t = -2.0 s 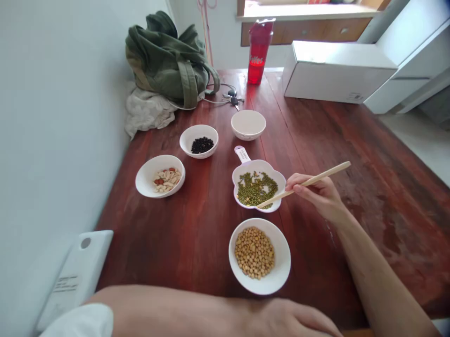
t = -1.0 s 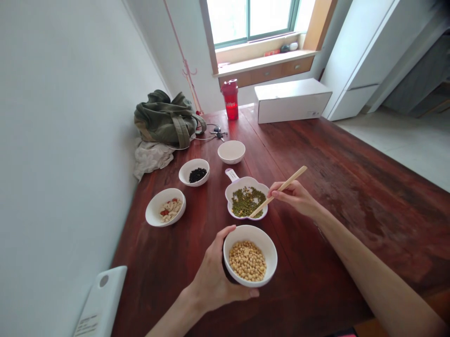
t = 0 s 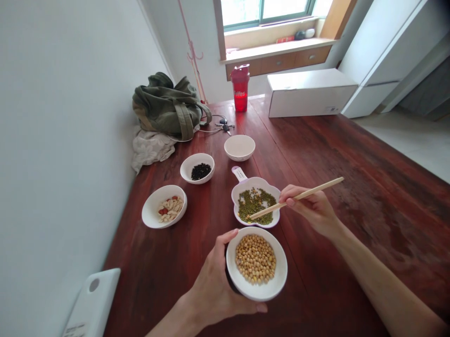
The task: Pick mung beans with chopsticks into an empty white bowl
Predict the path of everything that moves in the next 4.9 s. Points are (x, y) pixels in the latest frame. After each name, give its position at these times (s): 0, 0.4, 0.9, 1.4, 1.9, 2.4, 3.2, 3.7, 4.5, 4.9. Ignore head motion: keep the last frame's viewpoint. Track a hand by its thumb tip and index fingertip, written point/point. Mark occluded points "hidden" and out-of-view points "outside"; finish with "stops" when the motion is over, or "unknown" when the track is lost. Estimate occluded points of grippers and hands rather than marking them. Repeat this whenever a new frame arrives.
left hand: (266, 315)/(236, 233) (263, 326)/(234, 238) (263, 309)/(233, 235) (263, 320)/(235, 236) (266, 322)/(234, 233) (265, 323)/(234, 233) (265, 322)/(236, 233) (265, 322)/(237, 233) (268, 324)/(238, 232) (269, 324)/(239, 233)
right hand: (287, 201)/(280, 205) (284, 202)/(277, 206) (278, 208)/(273, 212) (281, 208)/(274, 211) (279, 205)/(272, 207) (277, 206)/(272, 209) (276, 208)/(270, 212) (288, 202)/(281, 206) (277, 207)/(271, 210) (278, 207)/(273, 210)

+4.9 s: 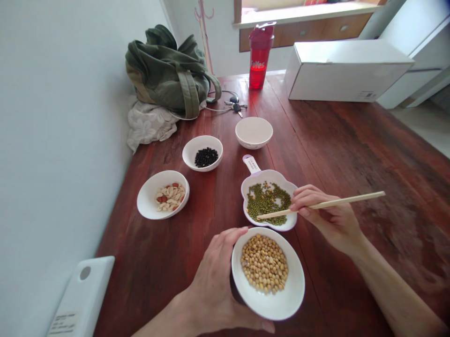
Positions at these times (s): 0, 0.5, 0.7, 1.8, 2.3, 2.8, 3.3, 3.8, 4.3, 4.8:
pair of wooden chopsticks: (321, 206) (318, 207) (318, 208) (319, 209) (322, 207) (321, 210) (326, 210) (332, 212) (347, 216) (352, 200)
right hand: (298, 209)/(291, 213) (296, 212)/(290, 216) (296, 213)/(289, 216) (295, 213)/(287, 216) (298, 210)/(291, 214) (297, 213)/(289, 217) (300, 214)/(292, 219) (305, 215)/(297, 219) (314, 217)/(306, 221) (315, 202)/(309, 206)

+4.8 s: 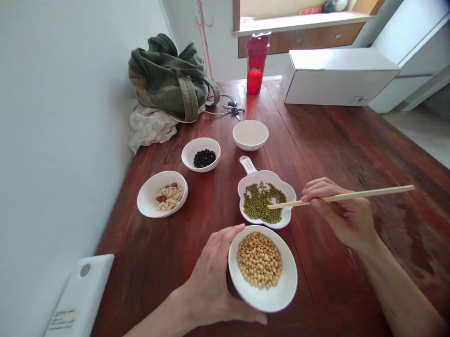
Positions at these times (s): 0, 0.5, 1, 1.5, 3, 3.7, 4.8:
pair of wooden chopsticks: (340, 198) (323, 198) (318, 197) (318, 195) (327, 192) (322, 201) (320, 205)
right hand: (307, 200)/(301, 204) (300, 202)/(295, 207) (299, 201)/(295, 207) (302, 199)/(296, 205) (304, 193)/(298, 197) (298, 198)/(289, 200) (294, 205)/(283, 206)

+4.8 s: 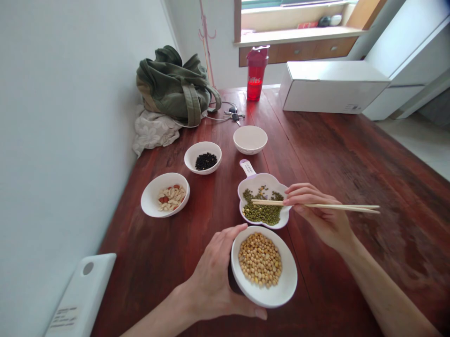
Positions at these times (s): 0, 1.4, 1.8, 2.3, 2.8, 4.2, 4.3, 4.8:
pair of wooden chopsticks: (316, 205) (340, 198) (319, 207) (310, 206) (305, 203) (307, 206) (303, 209) (306, 206)
right hand: (291, 205)/(281, 206) (307, 201)/(300, 207) (293, 207)/(285, 210) (289, 210)/(282, 213) (290, 209)/(282, 212) (284, 206)/(276, 208) (281, 209)/(273, 211) (288, 210)/(278, 212)

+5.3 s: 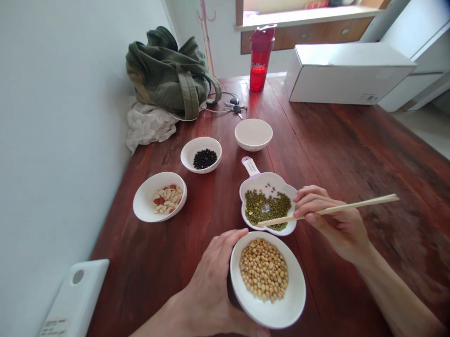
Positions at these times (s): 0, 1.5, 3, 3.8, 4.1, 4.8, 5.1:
pair of wooden chopsticks: (328, 211) (335, 213) (316, 216) (336, 230) (337, 230) (329, 220) (323, 219)
white bowl of soybeans: (268, 279) (268, 279) (268, 279) (267, 280) (267, 280) (270, 297) (263, 308)
left hand: outside/(247, 235) outside/(246, 234) outside/(250, 236) outside/(247, 233) outside/(248, 234) outside/(252, 246) outside/(255, 255)
right hand: (303, 216)/(292, 219) (303, 212)/(294, 215) (291, 218)/(283, 222) (302, 228)/(291, 233) (303, 230)/(291, 235) (299, 218)/(288, 222) (295, 215)/(286, 218)

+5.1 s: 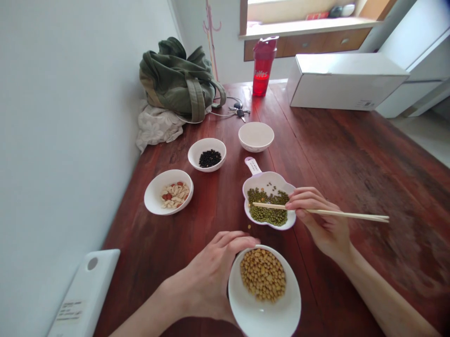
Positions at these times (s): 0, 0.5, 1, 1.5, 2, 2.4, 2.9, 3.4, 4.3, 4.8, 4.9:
pair of wooden chopsticks: (320, 212) (320, 208) (306, 213) (313, 213) (314, 214) (318, 215) (305, 214) (305, 208) (322, 195) (330, 199) (339, 199)
left hand: (255, 327)/(257, 245) (241, 246)/(253, 228) (250, 233)/(248, 237) (242, 233)/(243, 240) (244, 235)/(252, 229) (246, 227)/(247, 223) (246, 222)/(247, 226) (257, 269)/(253, 270) (247, 186)/(249, 176) stops
right hand: (295, 209)/(286, 212) (297, 205)/(289, 206) (287, 210)/(279, 213) (293, 212)/(281, 212) (295, 213)/(284, 213) (298, 212)/(287, 213) (286, 212)/(277, 212) (287, 207)/(280, 210) (301, 192)/(294, 193) (309, 195)/(302, 196) (316, 194)/(307, 196)

